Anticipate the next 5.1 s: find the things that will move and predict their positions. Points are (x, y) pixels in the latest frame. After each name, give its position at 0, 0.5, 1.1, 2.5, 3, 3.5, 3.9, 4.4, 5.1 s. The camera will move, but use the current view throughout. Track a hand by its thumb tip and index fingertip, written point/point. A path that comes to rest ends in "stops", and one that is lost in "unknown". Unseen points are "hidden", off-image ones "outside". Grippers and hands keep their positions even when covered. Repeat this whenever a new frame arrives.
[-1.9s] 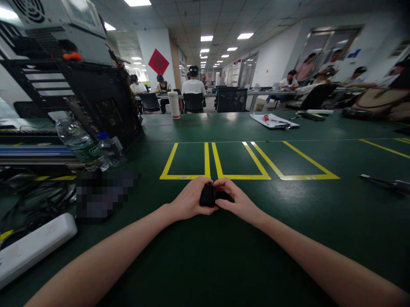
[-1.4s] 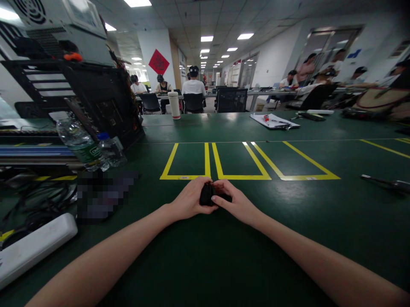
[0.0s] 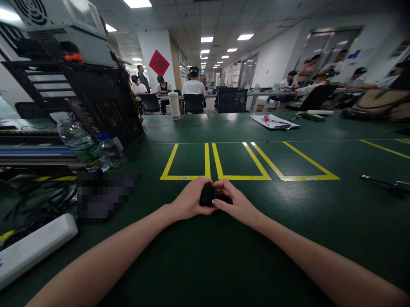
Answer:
black computer mouse: (207, 195) (207, 195) (206, 192) (157, 258) outside (107, 292) (202, 199) (209, 201) (207, 198)
left hand: (215, 209)/(215, 185) (215, 208)/(215, 185) (216, 203)/(213, 181) (160, 272)/(169, 233) unknown
right hand: (215, 201)/(212, 189) (216, 200)/(212, 187) (222, 189)/(221, 181) (173, 280)/(170, 240) outside outside/(117, 278) (207, 201)/(203, 190) (216, 199)/(212, 189) (215, 196)/(211, 187)

